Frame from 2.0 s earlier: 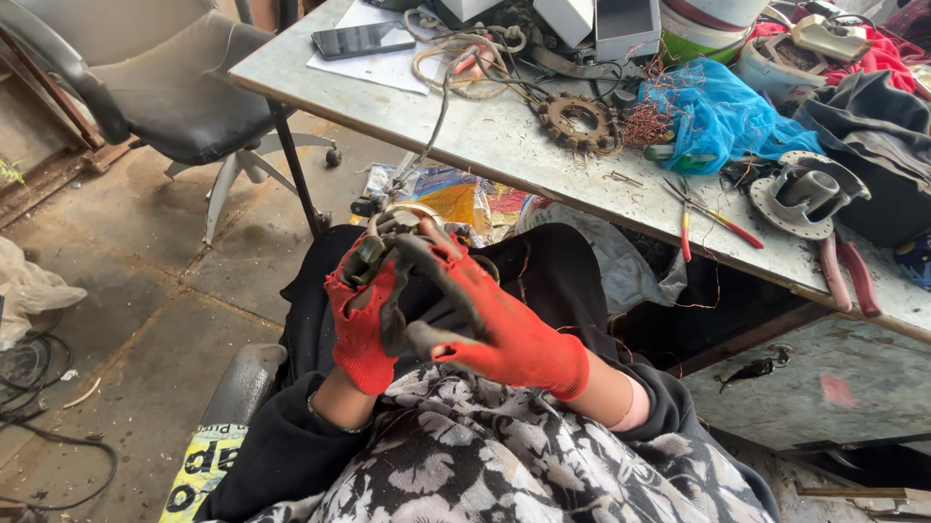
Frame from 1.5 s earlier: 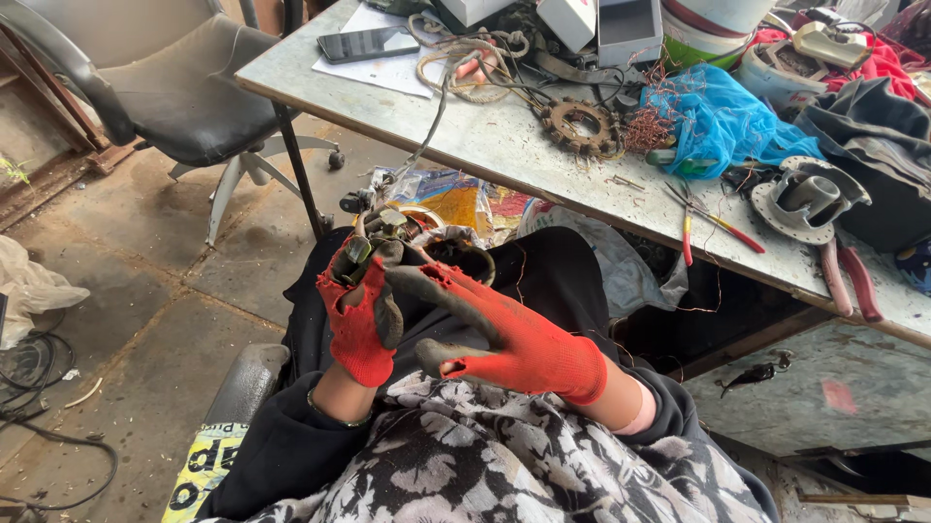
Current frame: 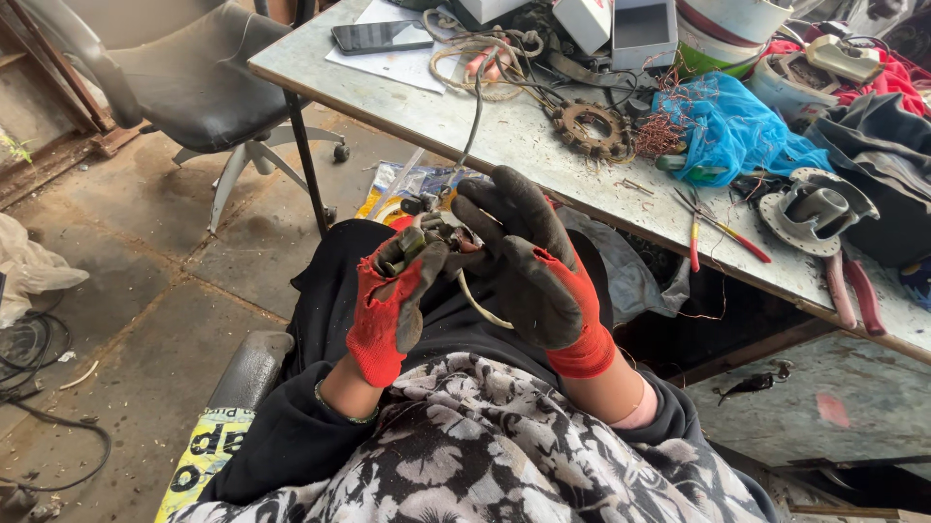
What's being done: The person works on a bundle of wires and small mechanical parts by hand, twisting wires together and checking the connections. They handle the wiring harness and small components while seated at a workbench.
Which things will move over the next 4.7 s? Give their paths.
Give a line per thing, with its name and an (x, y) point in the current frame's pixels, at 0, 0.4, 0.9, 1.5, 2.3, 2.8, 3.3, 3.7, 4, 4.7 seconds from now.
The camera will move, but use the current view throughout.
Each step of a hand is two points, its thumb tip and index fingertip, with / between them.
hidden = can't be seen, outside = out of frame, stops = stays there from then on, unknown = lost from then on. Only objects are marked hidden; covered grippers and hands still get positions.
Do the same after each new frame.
small metal stator with wiring harness: (419, 243) (431, 243) (436, 245) (469, 258) (467, 229) (466, 245) (457, 240) (443, 236) (432, 251) (426, 255)
left hand: (423, 262)/(429, 237) (407, 263)/(428, 243) (434, 261)/(445, 244) (469, 274)/(483, 254) (452, 251)/(451, 220) (443, 259)/(433, 234) (408, 225)/(457, 213) (434, 257)/(436, 226) (399, 250)/(425, 236) (404, 259)/(415, 234)
right hand: (515, 243)/(501, 172) (514, 247)/(505, 175) (565, 280)/(532, 174) (523, 265)/(518, 223) (532, 271)/(535, 243) (541, 320)/(537, 300) (562, 265)/(553, 250) (563, 304)/(559, 286) (568, 221)/(563, 205) (476, 249)/(476, 196)

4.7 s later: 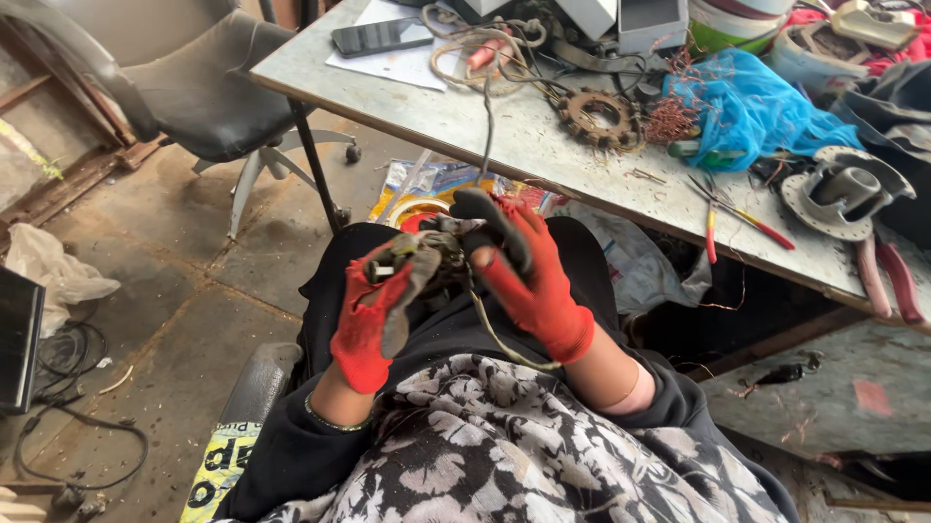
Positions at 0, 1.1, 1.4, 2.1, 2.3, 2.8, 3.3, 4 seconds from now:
small metal stator with wiring harness: (426, 266) (419, 243) (420, 238) (509, 257) (491, 245) (505, 248) (502, 256) (495, 258)
left hand: (406, 269)/(416, 244) (378, 211)/(415, 216) (370, 210)/(413, 222) (483, 266)/(501, 250) (467, 246)/(476, 227) (469, 240)/(471, 218) (448, 229)/(478, 243) (454, 245)/(486, 246)
right hand: (475, 259)/(474, 203) (481, 267)/(465, 215) (476, 263)/(474, 226) (592, 248)/(592, 219) (615, 246)/(631, 195) (537, 302)/(547, 253) (540, 307)/(542, 263) (541, 281)/(536, 246)

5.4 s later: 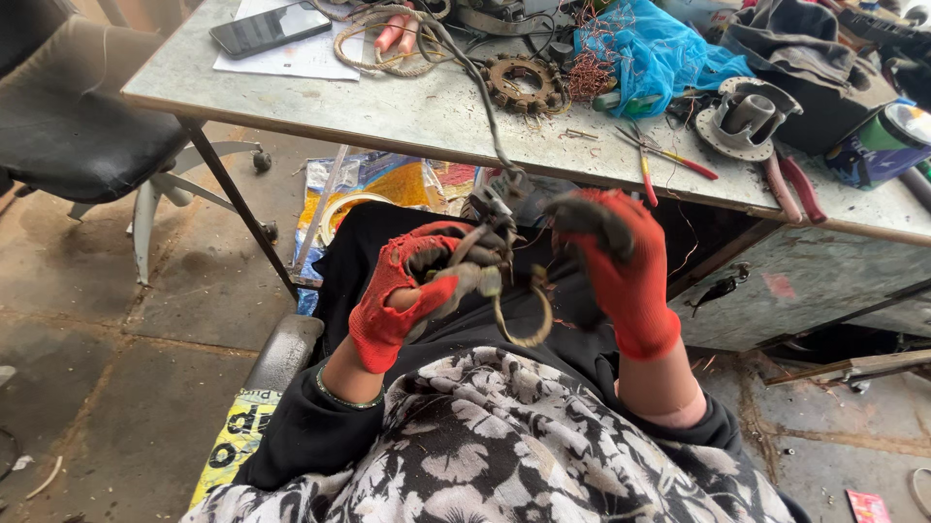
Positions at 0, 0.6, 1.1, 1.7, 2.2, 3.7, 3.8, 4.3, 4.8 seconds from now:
small metal stator with wiring harness: (468, 266) (430, 229) (438, 241) (419, 225) (441, 221) (478, 267) (468, 256) (460, 245) (434, 228)
left hand: (459, 275)/(481, 259) (421, 233)/(433, 212) (450, 249)/(454, 225) (394, 228)/(411, 203) (424, 237)/(435, 215) (467, 284)/(489, 258) (463, 268)/(481, 241) (444, 249)/(462, 237) (417, 236)/(425, 217)
right hand: (568, 240)/(559, 219) (550, 276)/(555, 223) (514, 290)/(511, 248) (546, 302)/(532, 278) (524, 281)/(532, 243) (603, 216)/(597, 185) (610, 214)/(615, 176) (505, 272)/(505, 223) (487, 308)/(490, 267)

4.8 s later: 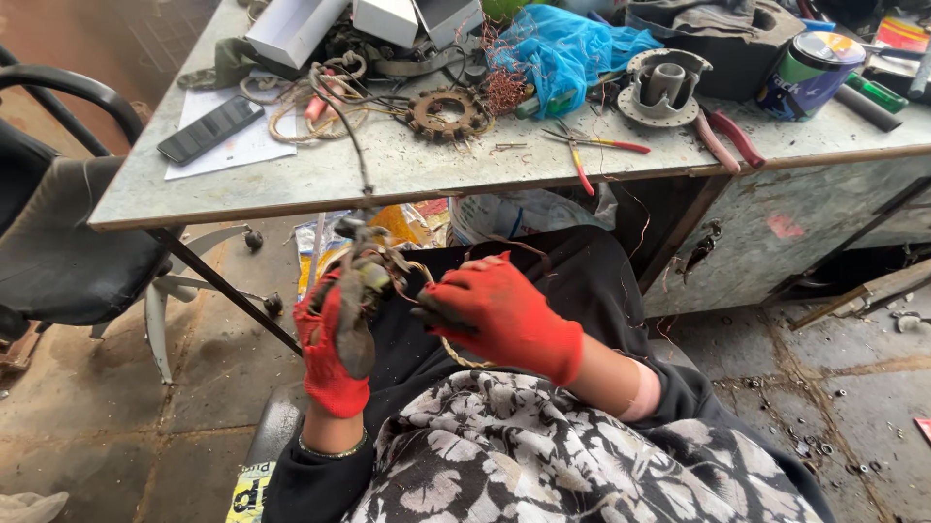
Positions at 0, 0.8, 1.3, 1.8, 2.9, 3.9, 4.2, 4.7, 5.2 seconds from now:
small metal stator with wiring harness: (367, 276) (323, 274) (340, 285) (311, 308) (309, 310) (383, 275) (399, 270) (405, 278) (439, 329)
left hand: (351, 289)/(356, 268) (316, 293)/(312, 272) (325, 306)/(324, 279) (299, 331)/(291, 314) (308, 346)/(297, 319) (364, 279)/(374, 261) (378, 273)/(390, 257) (356, 292)/(387, 269) (400, 308)/(446, 304)
right hand: (436, 337)/(425, 298) (481, 289)/(461, 262) (416, 323)/(396, 274) (392, 306)/(371, 282) (395, 266)/(382, 249) (514, 296)/(496, 242) (519, 278)/(520, 207) (469, 292)/(472, 249) (490, 259)/(483, 228)

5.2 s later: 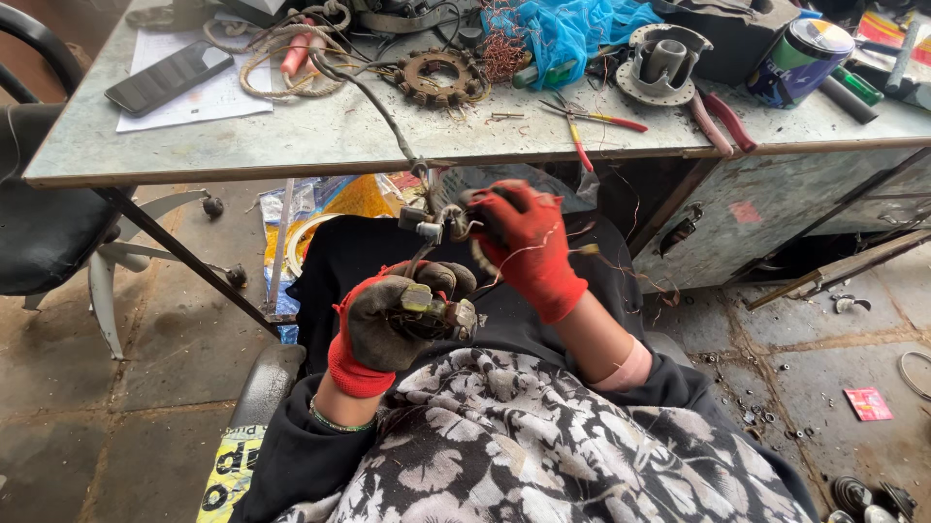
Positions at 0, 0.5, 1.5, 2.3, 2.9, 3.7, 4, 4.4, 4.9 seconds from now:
small metal stator with wiring harness: (431, 308) (409, 266) (384, 253) (338, 284) (296, 294) (302, 316) (322, 311) (296, 273) (396, 269)
left hand: (391, 284)/(440, 282) (369, 257)/(398, 225) (376, 261)/(378, 236) (336, 288)/(335, 241) (287, 319)/(283, 284) (247, 326)/(294, 296) (278, 314)/(308, 282) (251, 269)/(284, 223) (377, 278)/(398, 238)
right hand: (481, 238)/(477, 205) (473, 303)/(459, 261) (453, 284)/(441, 256) (503, 289)/(478, 273) (387, 323)/(358, 304) (363, 286)/(336, 253) (371, 280)/(348, 251) (389, 299)/(376, 273) (465, 236)/(449, 209)

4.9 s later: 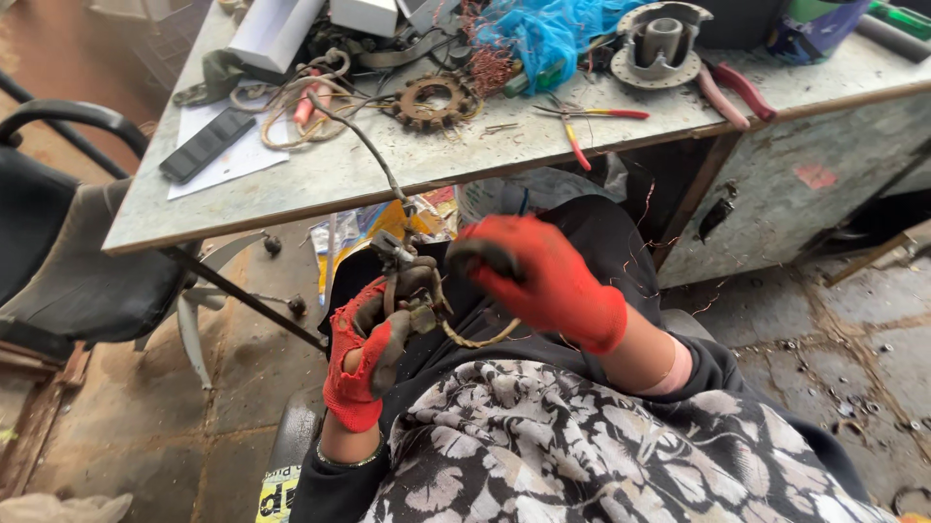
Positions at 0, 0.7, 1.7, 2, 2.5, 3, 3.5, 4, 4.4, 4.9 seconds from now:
small metal stator with wiring harness: (413, 308) (448, 272) (479, 285) (441, 289) (396, 313) (369, 318) (358, 349) (373, 364) (384, 367) (389, 363)
left hand: (395, 319)/(413, 278) (432, 270)/(452, 243) (448, 269)/(486, 251) (405, 262)/(445, 226) (334, 295)/(368, 258) (301, 297)/(354, 275) (302, 346)/(346, 301) (393, 392)/(366, 310) (398, 389)/(370, 326) (418, 381)/(404, 334)
right hand: (468, 274)/(450, 252) (556, 308)/(532, 257) (525, 293)/(520, 278) (507, 332)/(519, 329) (471, 353)/(497, 354) (481, 248)/(450, 293) (441, 241)/(402, 256) (441, 220)/(425, 245) (415, 257)/(430, 290) (389, 325)/(420, 334)

